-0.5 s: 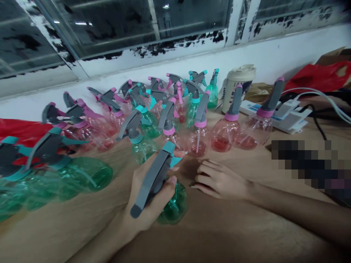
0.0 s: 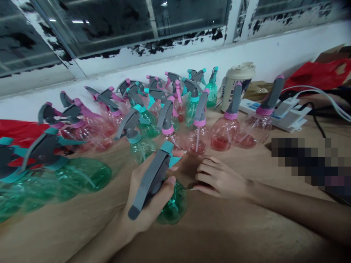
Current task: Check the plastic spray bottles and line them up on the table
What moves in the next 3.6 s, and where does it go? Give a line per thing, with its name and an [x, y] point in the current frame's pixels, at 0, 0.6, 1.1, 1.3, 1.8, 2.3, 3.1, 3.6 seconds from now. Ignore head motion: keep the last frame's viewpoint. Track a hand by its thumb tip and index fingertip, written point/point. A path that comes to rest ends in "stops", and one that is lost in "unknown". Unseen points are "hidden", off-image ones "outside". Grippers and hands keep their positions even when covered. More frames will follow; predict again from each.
left hand: [173, 177]/[181, 155] [172, 177]/[179, 155] [173, 177]/[179, 158] [173, 177]/[179, 155] [173, 177]/[180, 156] [172, 176]/[177, 169] unknown
right hand: [196, 188]/[199, 183] [196, 188]/[197, 183] [195, 188]/[197, 184] [196, 188]/[197, 184] [196, 188]/[198, 184] [196, 187]/[197, 183] [197, 186]/[194, 182] [197, 185]/[189, 178]

